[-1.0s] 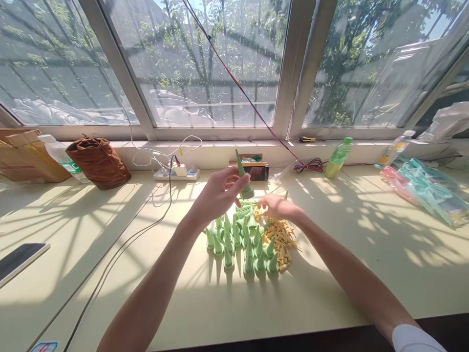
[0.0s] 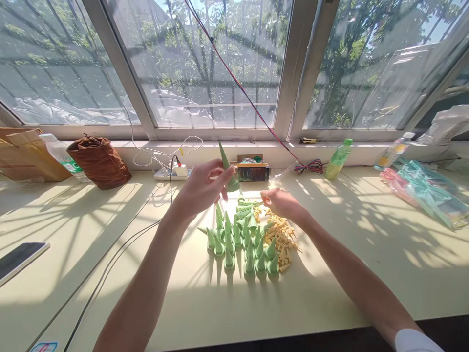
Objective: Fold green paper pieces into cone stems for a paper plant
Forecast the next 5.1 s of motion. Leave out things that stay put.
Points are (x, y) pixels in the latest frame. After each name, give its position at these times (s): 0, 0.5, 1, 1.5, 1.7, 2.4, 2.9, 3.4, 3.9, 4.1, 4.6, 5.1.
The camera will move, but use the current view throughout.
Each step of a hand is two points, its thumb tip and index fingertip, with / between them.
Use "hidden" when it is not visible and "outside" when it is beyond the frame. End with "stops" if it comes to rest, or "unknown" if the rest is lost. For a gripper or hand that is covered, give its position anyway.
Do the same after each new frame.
green plastic cone: (229, 172) (245, 182) (249, 182) (250, 169) (249, 168) (254, 169) (254, 183) (266, 180) (252, 183) (253, 180) stops
small yellow peg: (264, 196) (264, 182) (259, 184) (261, 178) (261, 177) (266, 180) (264, 185) stops
left hand: (241, 170)/(234, 179) (252, 175)/(246, 189) (257, 177)/(254, 187) (256, 179)/(259, 171) (255, 179)/(259, 172) (260, 183)/(264, 178) (264, 184)/(259, 196) (269, 191)/(272, 189) (261, 182)/(256, 196) (264, 184)/(260, 192) (264, 185)/(261, 185) (266, 186)/(264, 189)
right hand: (268, 203)/(265, 205) (269, 187)/(263, 187) (265, 189)/(261, 189) (272, 181)/(264, 179) (271, 181)/(263, 178) (272, 177)/(271, 185) (268, 182)/(276, 200) (268, 179)/(283, 201) (263, 190)/(267, 198) (261, 188)/(270, 203) (266, 180)/(269, 196) (264, 185)/(274, 201)

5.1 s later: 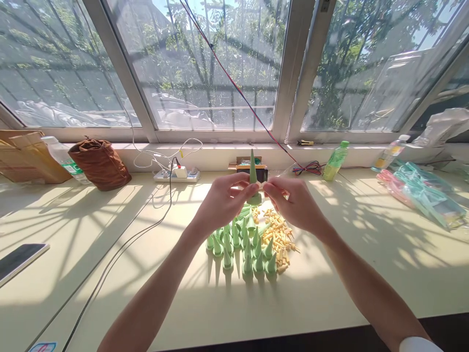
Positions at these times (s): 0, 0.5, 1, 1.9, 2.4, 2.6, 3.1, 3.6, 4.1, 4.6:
green plastic cone: (254, 180) (265, 179) (259, 192) (266, 183) (261, 184) (262, 181) (260, 191) (263, 182) (260, 192) (268, 177)
left hand: (264, 186)/(261, 190) (263, 190)/(269, 185) (260, 184)/(257, 203) (254, 176)/(259, 197) (270, 202)/(266, 199) (266, 195)/(263, 188) (262, 186)/(260, 211) (266, 190)/(261, 183) (264, 186)/(262, 204) (261, 183)/(258, 189)
right hand: (261, 186)/(271, 202) (264, 177)/(273, 201) (268, 180)/(275, 196) (274, 172)/(280, 193) (267, 176)/(279, 198) (268, 173)/(278, 195) (267, 179)/(275, 199) (267, 173)/(280, 195) (266, 181)/(276, 201) (273, 171)/(275, 192)

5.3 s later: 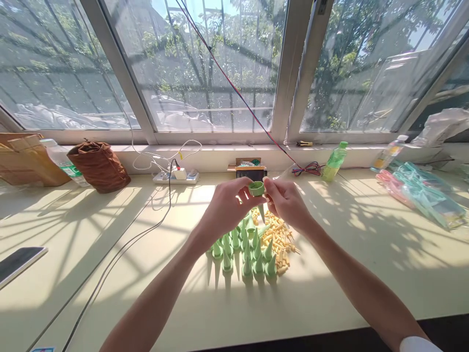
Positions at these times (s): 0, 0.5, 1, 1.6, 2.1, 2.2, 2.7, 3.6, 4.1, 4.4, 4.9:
green plastic cone: (258, 193) (267, 185) (259, 188) (264, 197) (261, 190) (262, 190) (260, 197) (262, 198) (265, 189) stops
left hand: (267, 198)/(257, 195) (258, 181)/(262, 206) (268, 206)/(262, 205) (262, 190)/(264, 218) (265, 201)/(261, 196) (263, 198)/(261, 192) (266, 195)/(262, 214) (267, 200)/(261, 210) (260, 197)/(260, 184) (261, 188)/(265, 209) (266, 202)/(267, 196)
right hand: (264, 180)/(273, 202) (274, 175)/(278, 195) (264, 181)/(277, 201) (271, 183)/(279, 202) (263, 177)/(276, 201) (263, 177)/(276, 200) (267, 187)/(277, 205) (267, 183)/(275, 202) (265, 176)/(277, 198) (268, 179)/(276, 200) (265, 177)/(277, 200)

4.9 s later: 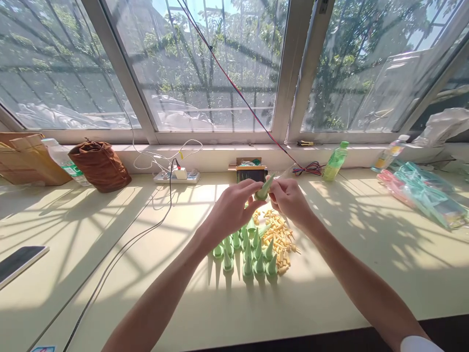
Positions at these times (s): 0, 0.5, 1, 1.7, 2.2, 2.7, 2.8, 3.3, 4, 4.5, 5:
green plastic cone: (264, 190) (262, 193) (266, 189) (260, 192) (261, 185) (259, 179) (259, 179) (260, 179) (260, 180) (254, 181) (254, 184)
left hand: (266, 201)/(268, 196) (265, 189)/(266, 212) (267, 199)/(269, 189) (266, 193)/(266, 202) (271, 202)/(268, 196) (265, 189)/(269, 188) (265, 189)/(270, 187) (264, 194)/(271, 190) (264, 194)/(275, 191) (261, 188)/(264, 188) (260, 198)/(255, 198)
right hand: (265, 177)/(278, 199) (269, 179)/(276, 198) (268, 174)/(278, 199) (266, 180)/(274, 201) (266, 179)/(277, 201) (255, 190)/(271, 203) (253, 194)/(270, 205) (253, 196)/(261, 207) (248, 199)/(264, 207) (261, 189)/(278, 201) (282, 210)/(282, 212)

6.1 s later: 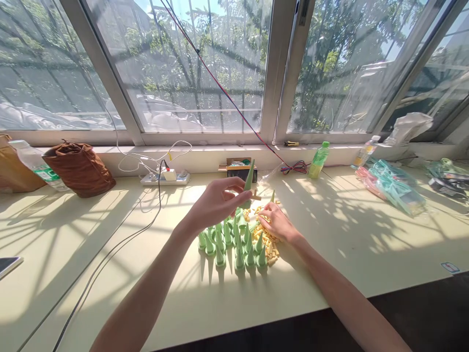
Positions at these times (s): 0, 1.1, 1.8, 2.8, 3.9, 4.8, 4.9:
green plastic cone: (248, 185) (248, 186) (248, 186) (227, 170) (228, 170) (232, 174) (232, 174)
small yellow peg: (256, 198) (256, 198) (257, 198) hidden hidden (242, 179) (242, 179)
tiny yellow cap: hidden hidden hidden (246, 166) (252, 174) (247, 177) (247, 177)
left hand: (257, 198)/(249, 198) (256, 197)/(249, 199) (256, 196)/(249, 199) (239, 179)/(235, 178) (237, 175)/(234, 177) (241, 177)/(236, 180) (241, 177)/(236, 181)
right hand: (260, 218)/(257, 218) (255, 216)/(256, 218) (254, 213)/(255, 218) (247, 163)/(241, 168) (253, 170)/(254, 169) (247, 181)/(244, 177) (248, 181)/(244, 178)

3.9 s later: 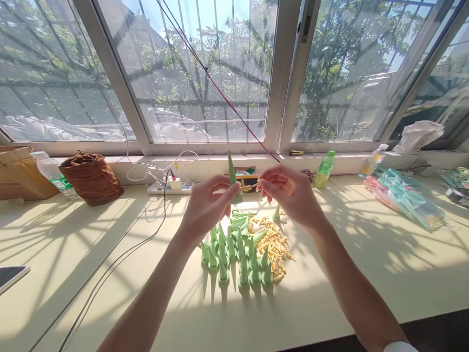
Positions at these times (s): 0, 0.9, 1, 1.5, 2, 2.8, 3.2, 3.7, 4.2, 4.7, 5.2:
left hand: (244, 188)/(240, 189) (247, 190)/(242, 192) (247, 190)/(242, 193) (243, 185)/(243, 197) stops
right hand: (259, 184)/(260, 182) (253, 193)/(250, 189) (254, 193)/(250, 190) (255, 193)/(250, 189) (255, 188)/(258, 201) (252, 197)/(251, 195) (253, 195)/(253, 193) (253, 195)/(254, 196) (251, 195)/(254, 196) (251, 193)/(258, 207) (250, 196)/(257, 206)

